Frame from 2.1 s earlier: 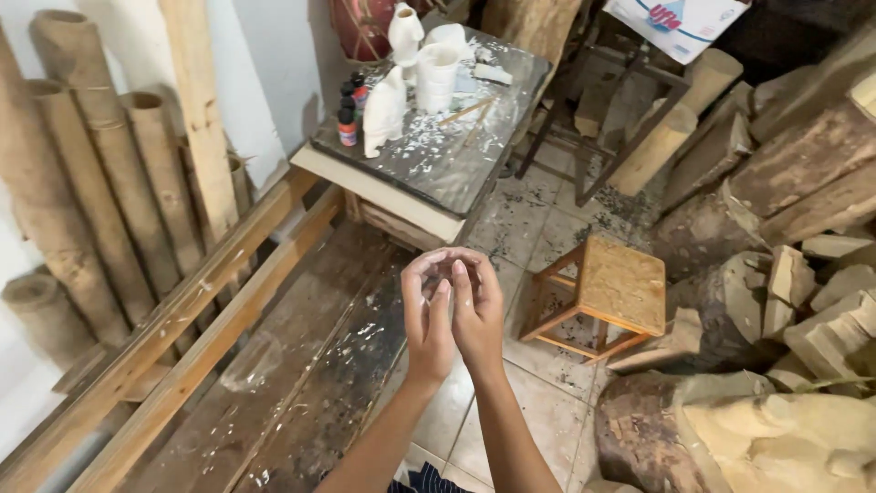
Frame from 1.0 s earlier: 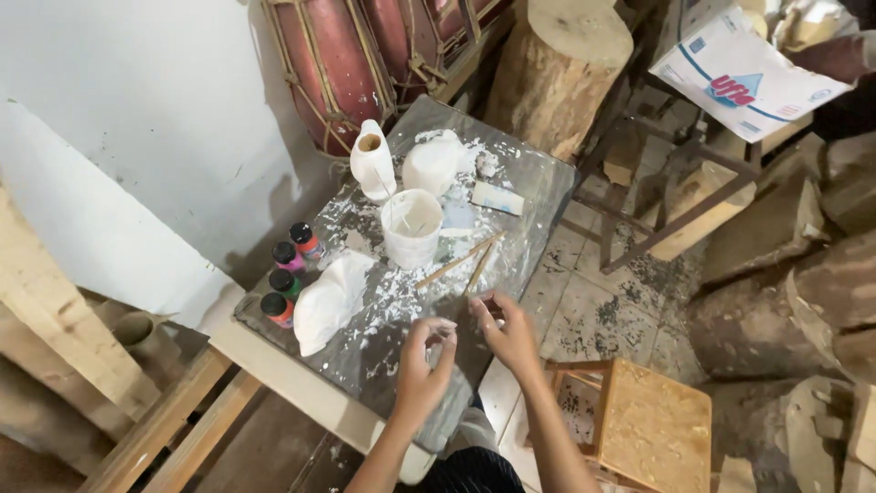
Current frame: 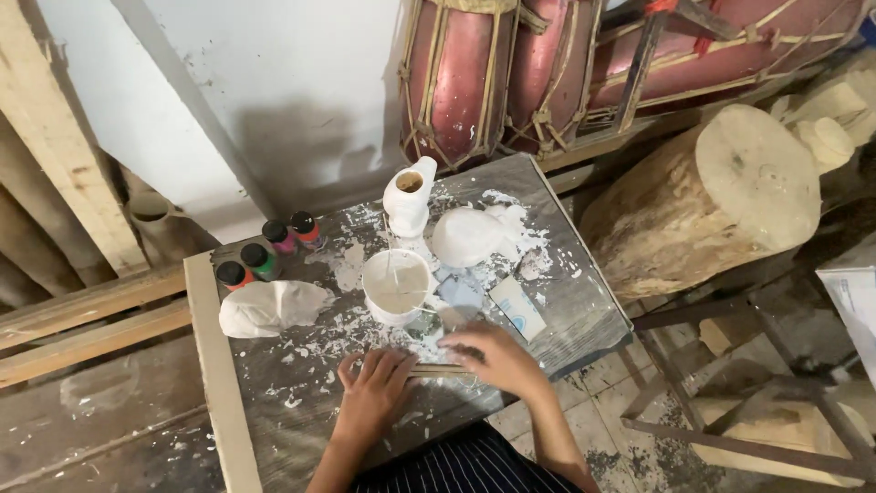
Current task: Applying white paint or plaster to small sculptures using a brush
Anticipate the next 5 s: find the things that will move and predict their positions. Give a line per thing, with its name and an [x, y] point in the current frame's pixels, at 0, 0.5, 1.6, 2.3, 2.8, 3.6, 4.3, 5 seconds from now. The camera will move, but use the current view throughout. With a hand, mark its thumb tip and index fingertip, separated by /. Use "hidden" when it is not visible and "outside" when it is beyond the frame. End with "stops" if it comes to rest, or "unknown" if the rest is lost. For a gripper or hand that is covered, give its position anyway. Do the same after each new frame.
white torso sculpture: [408, 200] [408, 200] [548, 180] [565, 210] [563, 213] [554, 210] stops
pair of wooden-handled brushes: [438, 370] [451, 356] [446, 348] [457, 347] [465, 343] [487, 336] [533, 308] [524, 301]
left hand: [422, 379]/[414, 359] [398, 375]/[405, 356] [415, 373]/[407, 361] [426, 373]/[421, 361] [435, 373]/[430, 358] [457, 362]/[454, 346] [504, 334]/[506, 323] [381, 379]/[356, 365]
right hand: [453, 359]/[438, 346] [417, 232]/[400, 156] [580, 180]/[556, 125] [585, 238]/[566, 182] [572, 226]/[563, 202] [559, 230]/[541, 194] [576, 303]/[587, 283] [444, 330]/[446, 297]

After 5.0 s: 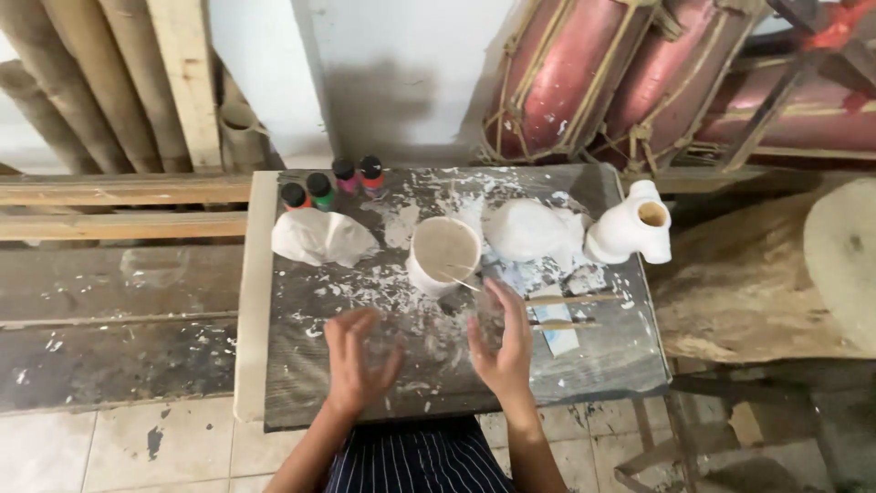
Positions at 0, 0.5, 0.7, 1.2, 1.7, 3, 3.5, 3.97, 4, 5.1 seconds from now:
white paint cup: [445, 255] [443, 253] [445, 245] [442, 217] [445, 217] [466, 222] [461, 223] [464, 228] [464, 228] [456, 240]
white carved puppet head with headdress: [323, 238] [323, 238] [320, 233] [320, 238] [348, 271] [385, 276] [386, 272] [387, 282] stops
white paintbrush: [461, 282] [464, 283] [467, 276] [464, 242] [474, 240] [495, 256] [492, 257] [497, 263] [496, 263] [483, 274]
thin paint-coated stick: hidden hidden hidden [446, 161] [447, 163] [477, 158] [474, 156] [476, 162] [477, 162] [463, 173]
left hand: [396, 339]/[378, 316] [332, 278]/[291, 202] [325, 268]/[297, 201] [329, 271]/[293, 210] [360, 290]/[317, 239] [401, 296]/[370, 250] [414, 307]/[376, 249] [395, 287]/[366, 244] [393, 285]/[365, 244] [375, 266]/[386, 252]
right hand: [473, 312]/[485, 280] [415, 285]/[497, 239] [416, 273]/[497, 235] [409, 246]/[483, 209] [412, 246]/[484, 206] [432, 250]/[516, 216] [427, 252]/[512, 217] [428, 256]/[516, 220] [428, 257]/[516, 221] [423, 270]/[509, 229]

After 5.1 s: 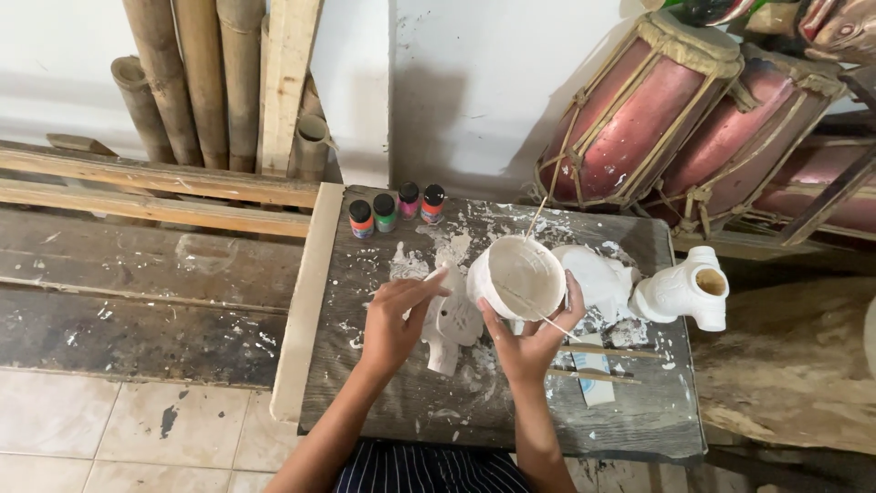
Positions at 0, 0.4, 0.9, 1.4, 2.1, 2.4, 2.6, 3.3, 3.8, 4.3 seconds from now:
white paint cup: [517, 279] [518, 279] [519, 282] [520, 284] [521, 284] [519, 284] [520, 285] [515, 287] [476, 300] [464, 288]
white paintbrush: [543, 318] [543, 317] [543, 320] [545, 322] [546, 322] [544, 324] [544, 323] [535, 323] [489, 338] [482, 331]
thin paint-coated stick: [535, 218] [537, 218] [537, 220] [540, 222] [541, 221] [540, 221] [539, 224] [530, 226] [472, 250] hidden
left hand: [433, 292]/[446, 281] [453, 305]/[439, 304] [431, 293]/[451, 269] [452, 305]/[454, 302] [444, 291]/[455, 290] [453, 300]/[451, 300] [456, 305]/[444, 305] [488, 354]/[454, 260] [495, 346]/[457, 248] [482, 323]/[445, 254]
right hand: [481, 304]/[571, 276] [482, 306]/[572, 280] [481, 308]/[571, 283] [483, 311]/[573, 284] [483, 310]/[575, 286] [482, 311]/[573, 285] [482, 312]/[574, 285] [478, 314]/[569, 287] [451, 326]/[536, 294] [480, 364]/[501, 322]

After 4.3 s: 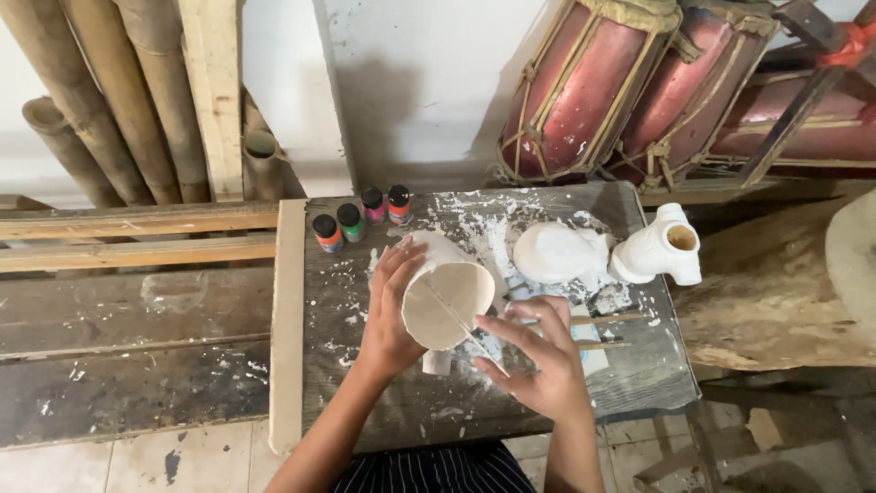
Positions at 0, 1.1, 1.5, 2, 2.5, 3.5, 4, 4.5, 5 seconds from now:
white paint cup: [443, 292] [440, 309] [446, 318] [432, 302] [426, 296] [445, 292] [474, 275] [479, 249] [458, 226]
white paintbrush: [469, 333] [457, 337] [447, 328] [434, 316] [449, 300] [456, 295] [481, 285] [503, 277] [524, 269]
thin paint-coated stick: hidden [457, 262] [429, 286] [375, 297] [370, 310] [383, 302] [439, 248] [450, 205] [424, 182]
left hand: [468, 323]/[418, 262] [462, 348]/[426, 285] [462, 341]/[445, 293] [445, 314]/[422, 287] [432, 300]/[415, 296] [455, 304]/[438, 286] [486, 304]/[471, 259] [479, 284]/[473, 225] [465, 262]/[445, 203]
right hand: [473, 364]/[487, 321] [447, 269]/[471, 252] [431, 290]/[424, 276] [450, 332]/[447, 321] [465, 303]/[473, 306] [485, 302]/[458, 298] [511, 291]/[481, 286] [509, 270]/[488, 259] [581, 282]/[577, 268]

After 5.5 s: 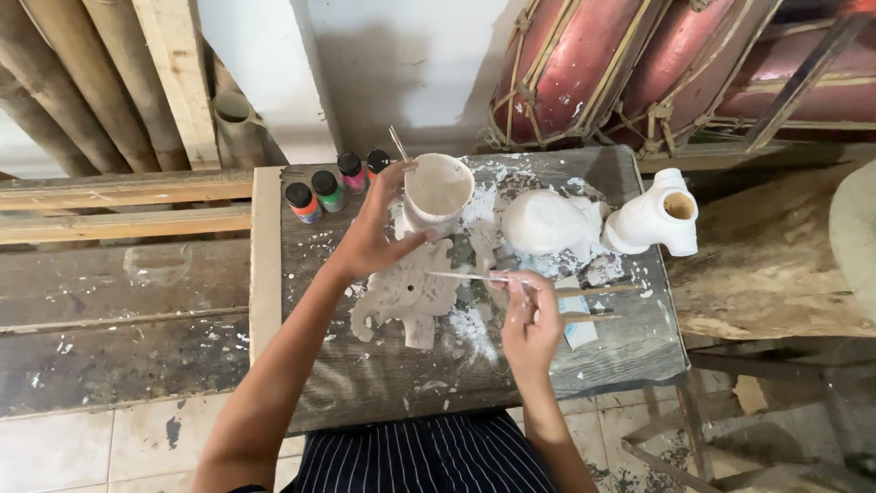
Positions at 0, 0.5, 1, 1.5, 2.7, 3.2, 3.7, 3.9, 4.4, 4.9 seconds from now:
white paintbrush: [476, 277] [477, 285] [477, 288] [477, 311] [474, 303] [476, 287] [485, 272] [479, 305] [452, 184] [434, 187]
left hand: [432, 232]/[412, 168] [345, 288]/[333, 262] [360, 326]/[346, 297] [367, 319]/[358, 293] [358, 313]/[360, 286] stops
right hand: [516, 283]/[507, 274] [519, 293]/[511, 283] [523, 289]/[516, 279] [520, 320]/[517, 309] [514, 313]/[512, 303] [516, 297]/[509, 288] [527, 276]/[522, 268] [522, 316]/[518, 305] [459, 174]/[456, 168] [426, 197]/[427, 200]

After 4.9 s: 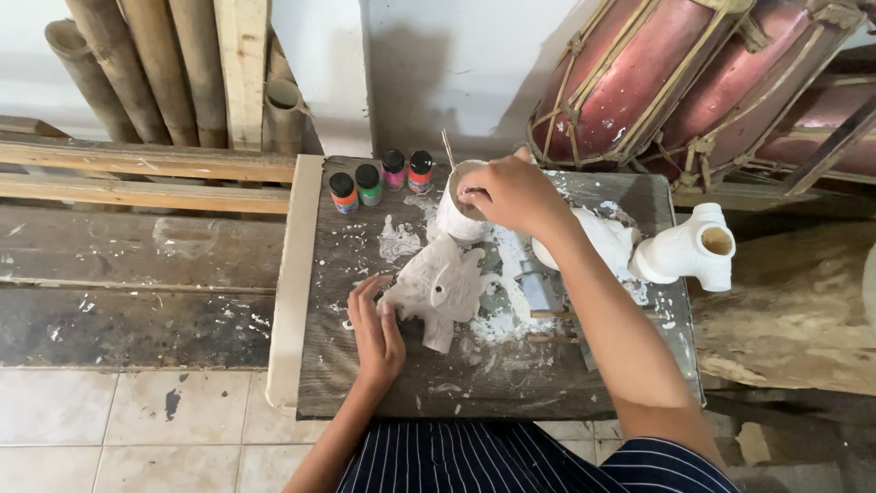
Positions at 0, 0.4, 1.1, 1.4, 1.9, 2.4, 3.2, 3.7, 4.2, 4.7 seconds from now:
white paintbrush: [474, 190] [471, 195] [475, 278] [477, 282] [484, 279] [486, 274] [481, 275] [476, 277] [478, 285] [486, 288]
right hand: [465, 199]/[464, 203] [467, 200]/[469, 212] [507, 276]/[490, 278] [509, 278]/[490, 283] [514, 275]/[497, 281] [517, 274]/[500, 277] [511, 277]/[491, 279] [506, 278]/[487, 280] [507, 284]/[490, 285] [515, 286]/[496, 286]

